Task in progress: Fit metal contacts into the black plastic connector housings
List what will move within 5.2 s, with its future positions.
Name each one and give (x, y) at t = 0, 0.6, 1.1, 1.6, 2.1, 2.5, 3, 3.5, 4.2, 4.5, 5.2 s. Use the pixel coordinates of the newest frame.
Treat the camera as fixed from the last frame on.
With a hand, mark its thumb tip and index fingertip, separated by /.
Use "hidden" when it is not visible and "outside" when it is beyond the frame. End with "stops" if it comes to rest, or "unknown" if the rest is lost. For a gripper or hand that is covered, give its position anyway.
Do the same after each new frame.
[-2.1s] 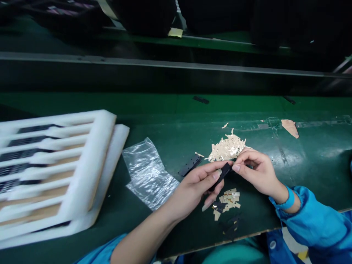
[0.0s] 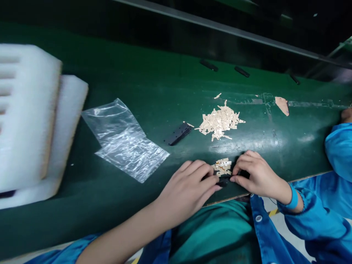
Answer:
thin black and gold contact strip: (224, 178) (225, 163) (219, 157) (217, 143) (214, 141) (219, 139) (219, 135) (218, 134) (219, 137) (218, 136) (215, 140)
left hand: (218, 185)/(216, 185) (219, 160)/(219, 166) (215, 158)/(208, 171) (211, 149)/(217, 148) (211, 137)/(210, 153) (217, 133)/(217, 137) (213, 137)/(222, 136) (204, 132)/(211, 132) (216, 137)/(217, 142) (214, 139)/(219, 141) (212, 143)/(218, 143)
right hand: (230, 179)/(235, 178) (226, 168)/(228, 168) (224, 157)/(224, 159) (216, 143)/(223, 149) (217, 145)/(217, 147) (221, 144)/(220, 148) (220, 138)/(218, 143) (222, 138)/(220, 143) (226, 138)/(225, 143) (223, 139)/(219, 143) (228, 129)/(238, 143)

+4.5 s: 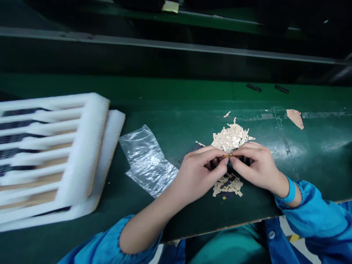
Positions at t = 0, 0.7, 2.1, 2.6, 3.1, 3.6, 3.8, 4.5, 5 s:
black plastic connector housing: hidden hidden hidden hidden hidden (190, 151) (191, 152) (206, 143) (224, 157)
thin black and gold contact strip: (228, 156) (225, 163) (229, 161) (231, 161) (231, 161) (232, 155) (231, 154) stops
left hand: (225, 159)/(229, 160) (222, 165)/(228, 167) (226, 165)/(231, 170) (229, 165)/(233, 165) (235, 162)/(226, 173) (199, 151)/(192, 150) (197, 150)/(190, 156) (205, 146)/(208, 144) (226, 166)/(227, 144)
right hand: (233, 158)/(230, 162) (238, 147)/(249, 162) (230, 162)/(231, 162) (229, 163)/(232, 164) (227, 170)/(231, 168) (232, 158)/(233, 158) (231, 156)/(232, 157) (229, 156)/(231, 156) (229, 153)/(232, 156)

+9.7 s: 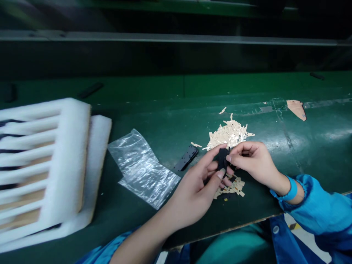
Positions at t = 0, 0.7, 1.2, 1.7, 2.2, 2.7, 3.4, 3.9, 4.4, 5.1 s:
black plastic connector housing: (223, 159) (222, 159) (222, 158) (221, 157) (221, 157) (222, 157) (218, 153) (207, 155) (223, 160) (224, 154)
left hand: (223, 171)/(226, 146) (223, 170)/(225, 145) (224, 169)/(224, 144) (223, 168)/(224, 144) (223, 167)/(224, 143) (223, 168)/(225, 143) (223, 166)/(218, 139) (218, 162)/(217, 139) (220, 169)/(224, 178) (222, 164)/(229, 169)
right hand: (225, 159)/(230, 163) (222, 163)/(230, 160) (220, 163)/(230, 160) (220, 165)/(230, 160) (225, 156)/(230, 163) (224, 157)/(230, 163) (227, 162)/(228, 162) (222, 164)/(222, 166) (238, 162)/(244, 164) (239, 152)/(237, 151)

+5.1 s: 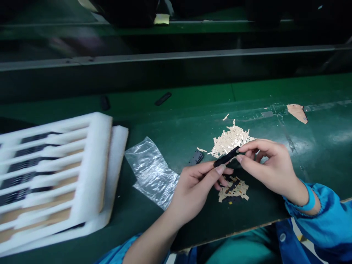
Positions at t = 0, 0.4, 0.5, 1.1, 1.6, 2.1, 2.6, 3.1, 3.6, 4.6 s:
black plastic connector housing: (227, 157) (228, 158) (228, 158) (229, 159) (229, 159) (223, 164) (223, 160) (227, 164) (228, 166) (227, 175)
left hand: (225, 167)/(232, 172) (228, 168)/(235, 178) (229, 169)/(235, 178) (230, 168)/(235, 169) (230, 169)/(236, 170) (218, 159)/(220, 170) (220, 159)/(220, 172) (224, 167)/(226, 178) (225, 167)/(226, 180) (231, 170)/(229, 185)
right hand: (241, 156)/(239, 154) (235, 159)/(234, 159) (235, 159)/(234, 160) (238, 159)/(235, 162) (238, 157)/(237, 160) (226, 167)/(231, 173) (227, 165)/(230, 170) (233, 161)/(237, 164) (235, 160)/(238, 164) (236, 167)/(241, 161)

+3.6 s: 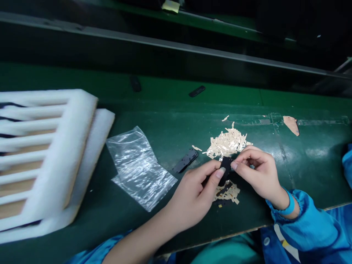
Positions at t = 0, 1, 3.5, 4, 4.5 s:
black plastic connector housing: (224, 169) (225, 178) hidden hidden hidden
left hand: (221, 170)/(220, 183) (229, 173)/(223, 188) unknown
right hand: (232, 163)/(235, 167) (234, 170)/(239, 165) unknown

